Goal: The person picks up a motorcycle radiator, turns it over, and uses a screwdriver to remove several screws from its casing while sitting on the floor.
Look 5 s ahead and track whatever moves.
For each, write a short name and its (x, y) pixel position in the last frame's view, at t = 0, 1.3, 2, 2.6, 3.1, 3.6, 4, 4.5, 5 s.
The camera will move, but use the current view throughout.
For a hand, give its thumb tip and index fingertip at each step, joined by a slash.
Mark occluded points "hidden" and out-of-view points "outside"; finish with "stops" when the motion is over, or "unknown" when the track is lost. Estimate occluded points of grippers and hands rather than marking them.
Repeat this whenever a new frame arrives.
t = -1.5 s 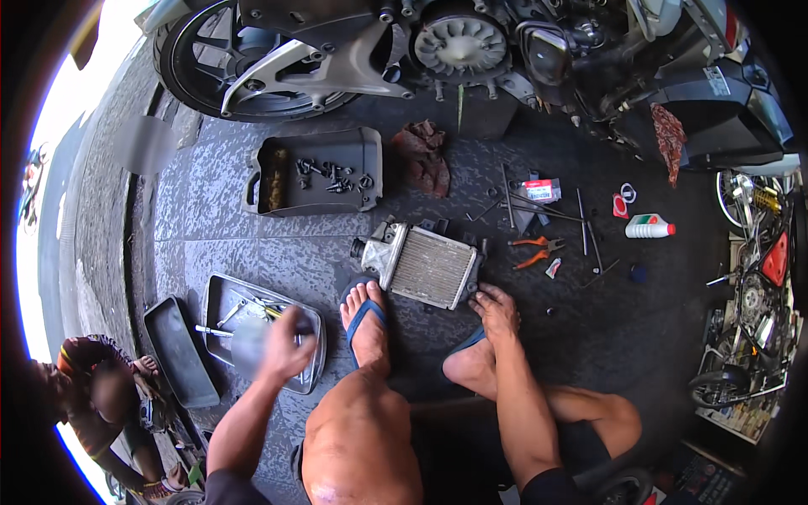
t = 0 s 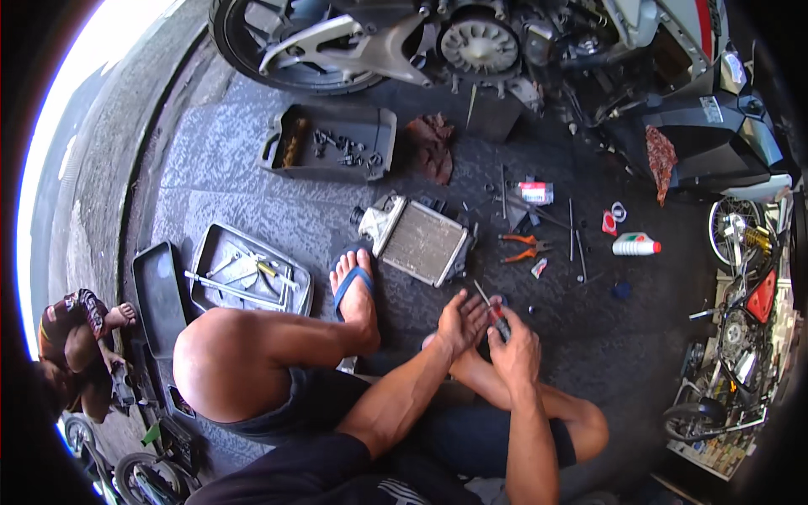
red and black handled screwdriver: (494, 312) (471, 288) (467, 284) (465, 282) (456, 277) (463, 278) (467, 282) (483, 285) (430, 304)
left hand: (465, 282)/(481, 289) (470, 271)/(479, 270) (477, 274)/(482, 274) (464, 265)/(482, 269) (455, 263)/(482, 268) (457, 268)/(480, 273) (459, 266)/(480, 272) (459, 266)/(482, 274) (464, 101)/(462, 120)
right hand: (496, 319)/(507, 296) (491, 311)/(497, 285) (490, 297)/(507, 282) (488, 309)/(495, 284) (481, 303)/(489, 281) (480, 296)/(496, 285) (485, 303)/(499, 284) (503, 299)/(519, 287) (451, 289)/(442, 296)

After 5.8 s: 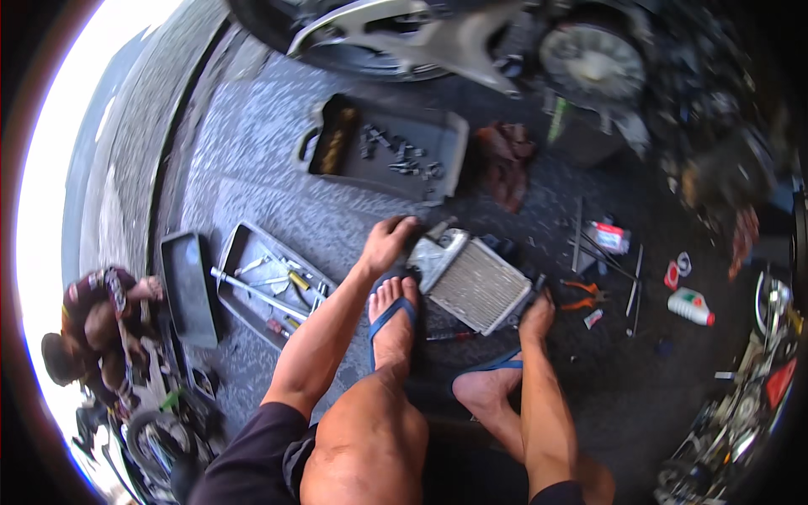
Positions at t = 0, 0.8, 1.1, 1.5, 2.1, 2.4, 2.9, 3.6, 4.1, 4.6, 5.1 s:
silver motorcycle radiator: (473, 280) (489, 284) (489, 286) (489, 285) (485, 288) (483, 286) (481, 285) (482, 286) (479, 288) (478, 290) (495, 286)
left hand: (413, 221)/(417, 224) (456, 239)/(458, 241) (461, 236)/(472, 230) (466, 235)/(473, 231) (469, 236)/(469, 244) (474, 239)/(475, 246) (472, 232)/(476, 240) (473, 231)/(477, 241) (475, 232)/(478, 241) (479, 232)/(480, 243) (471, 230)/(473, 245)
right hand: (533, 292)/(536, 281) (566, 269)/(568, 265) (563, 268)/(564, 264) (563, 269)/(564, 265) (557, 254)/(560, 250) (493, 242)/(493, 237) (486, 243)/(485, 238) (479, 239)/(478, 235) (478, 239)/(478, 230) (478, 245)/(475, 234) (225, 395)/(231, 379)

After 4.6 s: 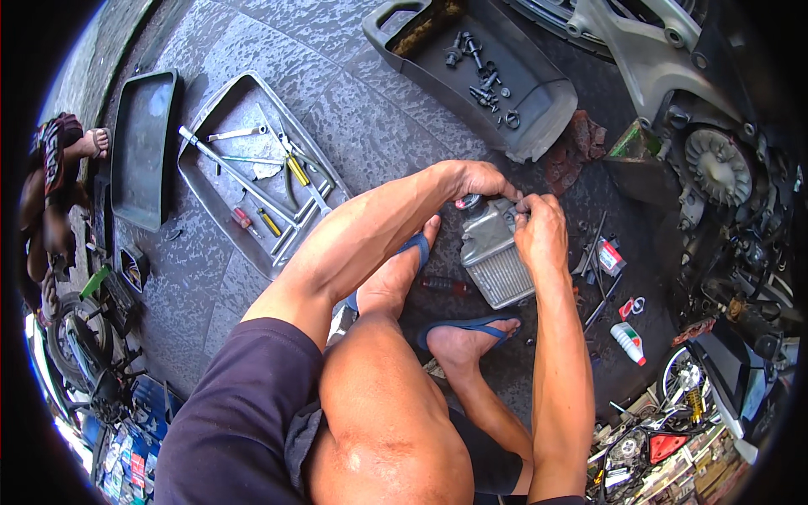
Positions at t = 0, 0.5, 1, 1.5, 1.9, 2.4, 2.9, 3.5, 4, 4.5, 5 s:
silver motorcycle radiator: (499, 256) (509, 256) (499, 254) (503, 258) (501, 258) (502, 259) (502, 262) (501, 273) (500, 285) (500, 293) (500, 293)
red and black handled screwdriver: (453, 287) (453, 287) (481, 307) (519, 334) (521, 289) (525, 284) (541, 277) (541, 289) (522, 326) (502, 343) (500, 342)
left hand: (520, 200)/(511, 209) (514, 194)/(501, 205) (507, 200)/(498, 213) (504, 215)/(499, 216) (504, 218)/(500, 219) (505, 218)/(500, 219) (503, 222)/(500, 220) (501, 239)/(500, 234) (490, 267)/(485, 255) (487, 280)/(480, 267) (485, 278)/(476, 264)
right hand: (524, 216)/(526, 204) (343, 472)/(308, 415) (428, 283)/(456, 270) (510, 365)/(522, 339) (518, 325)/(533, 291) (525, 319)/(539, 283) (547, 300)/(555, 279) (550, 317)/(572, 303) (526, 350)/(543, 343) (523, 372)/(526, 359) (522, 371)/(515, 356)

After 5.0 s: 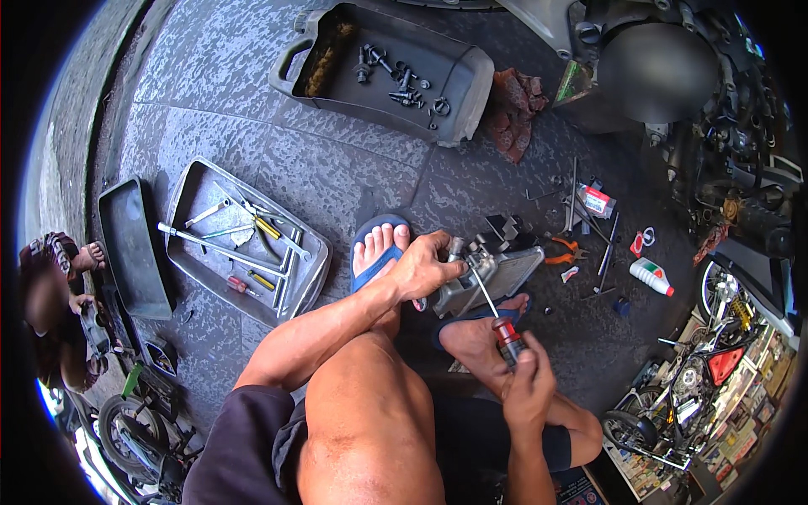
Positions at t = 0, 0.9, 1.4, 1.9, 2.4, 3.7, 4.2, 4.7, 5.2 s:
silver motorcycle radiator: (487, 278) (487, 279) (485, 275) (482, 276) (484, 275) (476, 269) (461, 255) stops
red and black handled screwdriver: (501, 326) (500, 326) (499, 317) (488, 311) (493, 311) (502, 316) (541, 307) (547, 304) (551, 296)
left hand: (466, 268)/(456, 257) (465, 270)/(458, 260) (453, 267)/(441, 250) (444, 266)/(431, 247) (452, 266)/(442, 255) (438, 256)/(425, 241) (425, 238)/(419, 226) stops
right hand: (529, 349)/(521, 335) (501, 365)/(523, 328) (508, 348)/(518, 318) (504, 321)/(507, 307) (511, 316)/(498, 319) (505, 343)/(525, 325) (541, 327)/(554, 311) (547, 324)/(558, 302) (556, 301)/(565, 300)

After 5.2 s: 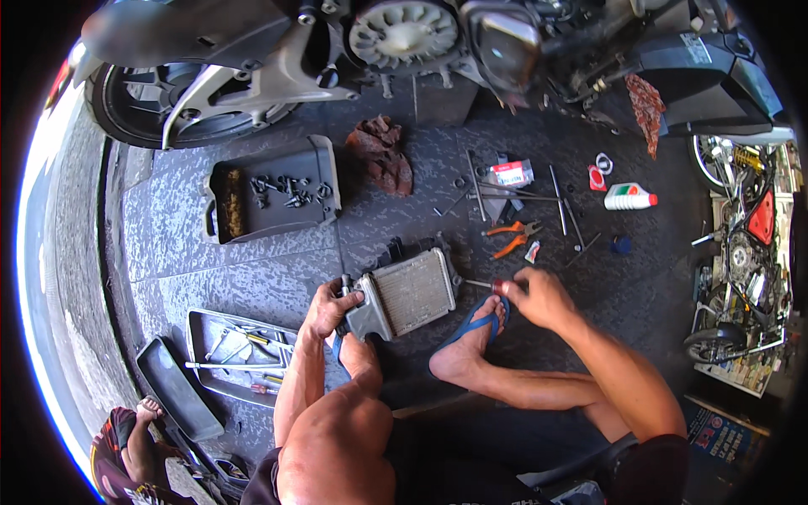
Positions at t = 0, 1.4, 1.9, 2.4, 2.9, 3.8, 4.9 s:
silver motorcycle radiator: (404, 294) (403, 296) (406, 294) (410, 305) (394, 312) (377, 260) (367, 261)
red and black handled screwdriver: (497, 287) (495, 293) (497, 289) (503, 268) (488, 266) (458, 259) (406, 290)
left hand: (360, 296)/(359, 288) (365, 297)/(362, 292) (367, 295)/(364, 290) (377, 305)/(368, 297) (358, 315)/(354, 304) (301, 260)/(321, 254) (344, 298)/(339, 288)
right hand: (502, 289)/(517, 282) (505, 301)/(511, 280) (501, 293)/(513, 279) (487, 284)/(500, 285) (472, 267)/(475, 273) (437, 270)/(438, 264) (391, 294)/(394, 290)

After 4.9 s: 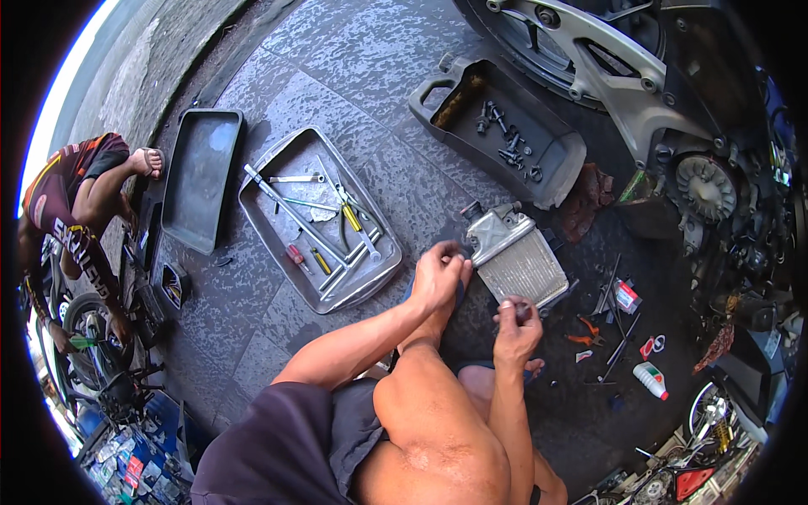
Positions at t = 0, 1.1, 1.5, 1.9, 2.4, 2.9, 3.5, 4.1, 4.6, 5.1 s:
silver motorcycle radiator: (518, 260) (577, 291) (563, 271) (546, 298) stops
red and black handled screwdriver: (523, 309) (562, 348) (535, 349) (535, 368) (495, 341) (497, 353) (499, 352) (526, 356) (555, 331) (514, 312)
left hand: (466, 264)/(463, 251) (555, 320)/(556, 273) (554, 262)/(533, 233) (530, 278)/(516, 259) (492, 328)/(482, 331) (490, 333)/(487, 337) (488, 333)/(486, 339) (469, 237)/(464, 226) (529, 286)/(526, 281) (511, 267)/(514, 275)
right hand: (511, 301)/(513, 300) (557, 332)/(558, 328) (525, 342)/(527, 339) (523, 356)/(526, 355) (481, 335)/(484, 333) (484, 344)/(492, 342) (487, 344)/(493, 343) (511, 347)/(511, 347) (542, 322)/(543, 323) (507, 326)/(515, 308)

